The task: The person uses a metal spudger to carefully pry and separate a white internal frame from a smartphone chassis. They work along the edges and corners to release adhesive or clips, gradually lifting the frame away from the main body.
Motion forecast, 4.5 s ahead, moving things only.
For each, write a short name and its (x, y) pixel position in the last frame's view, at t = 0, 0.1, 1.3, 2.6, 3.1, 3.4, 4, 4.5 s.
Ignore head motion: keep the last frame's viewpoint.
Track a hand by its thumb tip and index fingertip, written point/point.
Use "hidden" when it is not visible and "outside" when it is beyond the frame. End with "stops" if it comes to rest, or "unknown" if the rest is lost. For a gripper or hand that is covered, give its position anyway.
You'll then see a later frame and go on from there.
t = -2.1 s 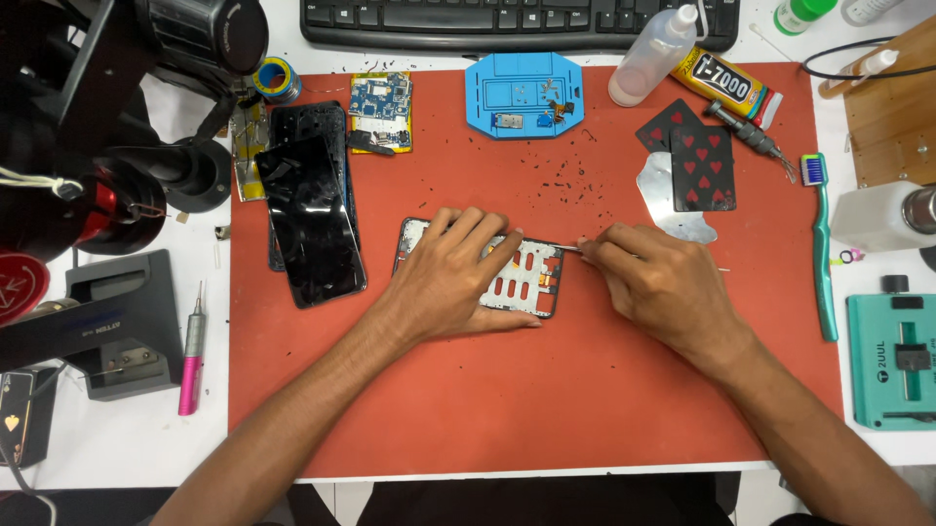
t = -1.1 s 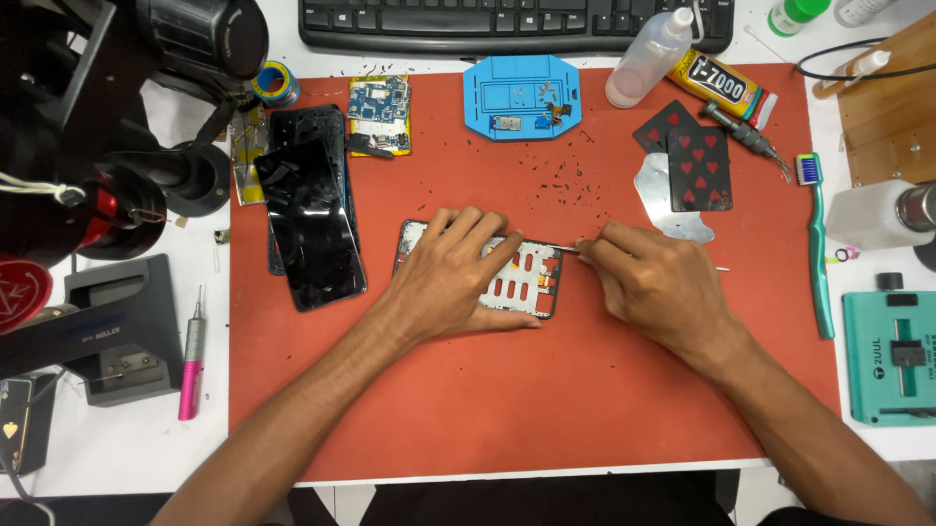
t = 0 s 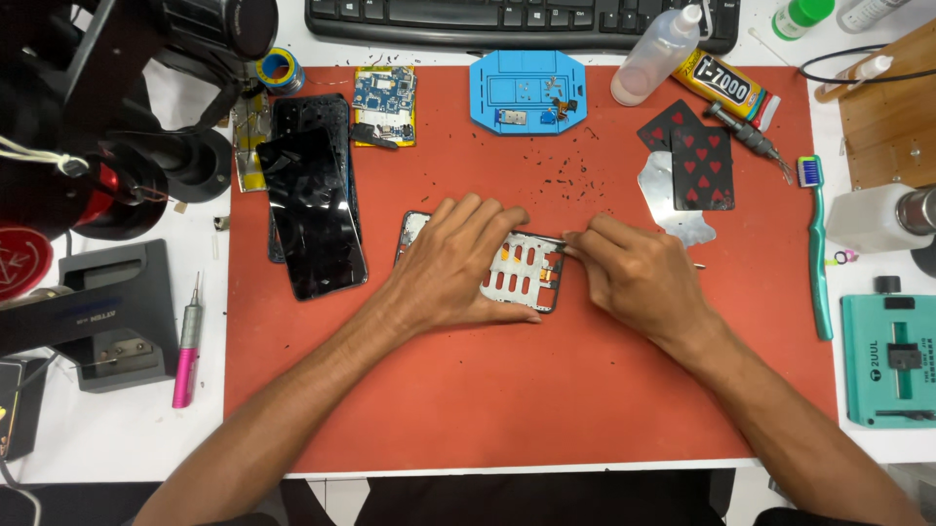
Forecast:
metal tweezers: (603, 248) (602, 246) (599, 241) (597, 237) (600, 234) (602, 232) stops
right hand: (577, 239)/(576, 251) (570, 237)/(569, 246) (569, 236)/(567, 242) (567, 231)/(571, 240) (584, 228)/(559, 236) (585, 227)/(561, 237) (582, 225)/(571, 217) (573, 229)/(581, 227)

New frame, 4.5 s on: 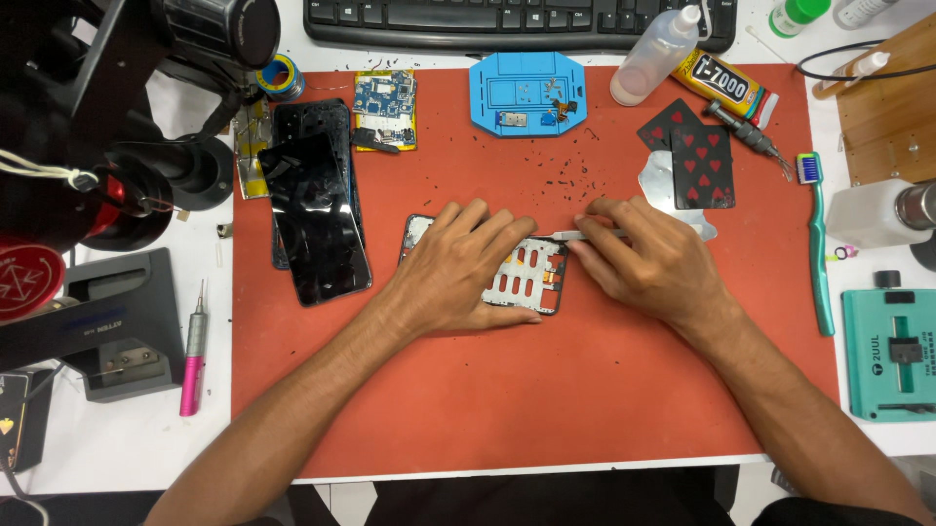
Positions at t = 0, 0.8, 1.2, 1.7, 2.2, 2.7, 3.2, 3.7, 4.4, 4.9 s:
right hand: (576, 230)/(583, 227) (580, 228)/(591, 229) (576, 227)/(591, 219) (584, 225)/(595, 222) (588, 227)/(601, 228) (598, 212)/(603, 228) (585, 224)/(600, 226) stops

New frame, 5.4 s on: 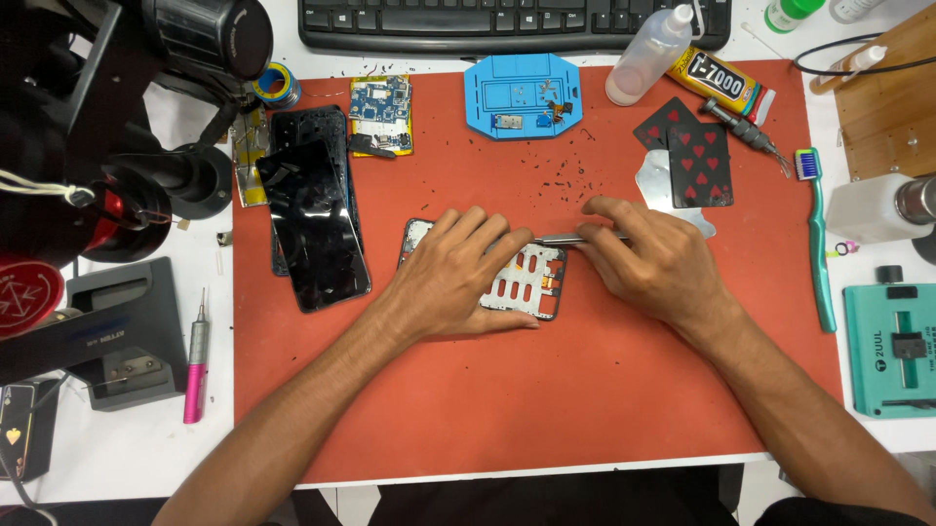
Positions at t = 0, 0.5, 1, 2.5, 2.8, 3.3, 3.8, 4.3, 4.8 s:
metal tweezers: (614, 235) (615, 232) (615, 231) (611, 272) (613, 283) (612, 281) (613, 271) (639, 245) (617, 255)
left hand: (539, 325)/(534, 237) (538, 324)/(534, 236) (539, 325)/(534, 237) (527, 295)/(521, 288) (534, 310)/(523, 308) (535, 309)/(514, 311) (541, 277)/(534, 277) (563, 211)/(547, 213) (524, 318)/(523, 255)
right hand: (582, 230)/(590, 233) (580, 231)/(592, 232) (579, 229)/(591, 233) (561, 280)/(547, 276) (548, 299)/(560, 290) (546, 299)/(576, 300) (561, 274)/(571, 275) (594, 231)/(593, 226) (584, 252)/(576, 252)

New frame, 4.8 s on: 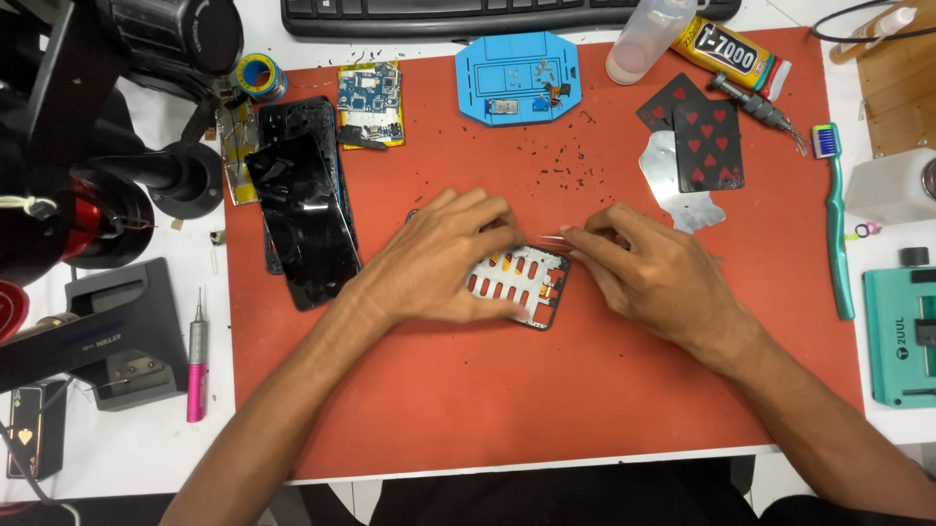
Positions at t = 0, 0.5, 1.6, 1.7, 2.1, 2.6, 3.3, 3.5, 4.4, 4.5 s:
metal tweezers: (617, 245) (623, 241) (622, 247) (617, 248) (631, 248) (623, 248) (637, 251) (633, 250) (630, 227) (624, 235)
right hand: (582, 243)/(574, 243) (597, 241)/(601, 241) (591, 243)/(595, 252) (588, 244)/(590, 250) (595, 245)/(598, 250) (593, 243)/(596, 252) (603, 248)/(604, 253) (603, 248)/(603, 253) (597, 225)/(595, 223) (586, 239)/(588, 233)

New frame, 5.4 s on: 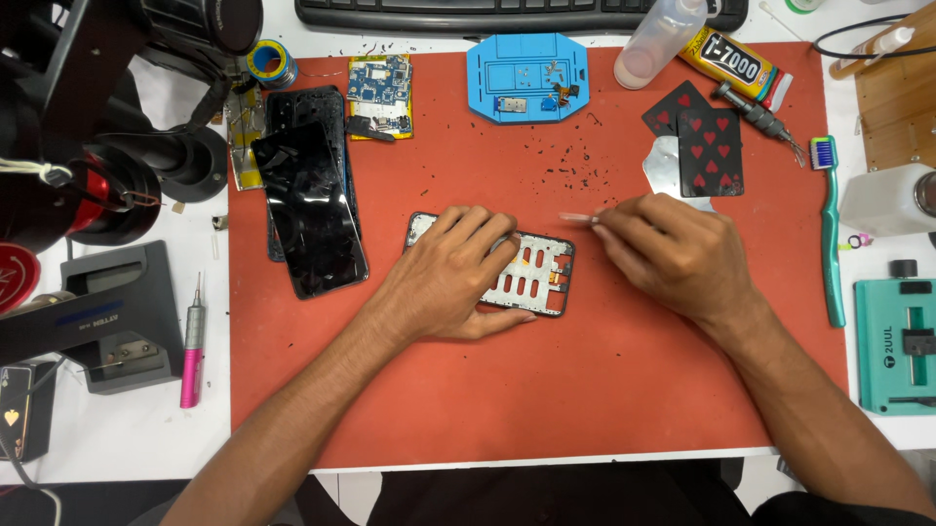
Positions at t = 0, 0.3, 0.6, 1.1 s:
metal tweezers: (635, 225) (657, 202) (657, 194) (664, 188)
right hand: (601, 218)/(607, 222) (634, 199)/(611, 192) (646, 190)/(599, 176) (656, 182)/(603, 158)

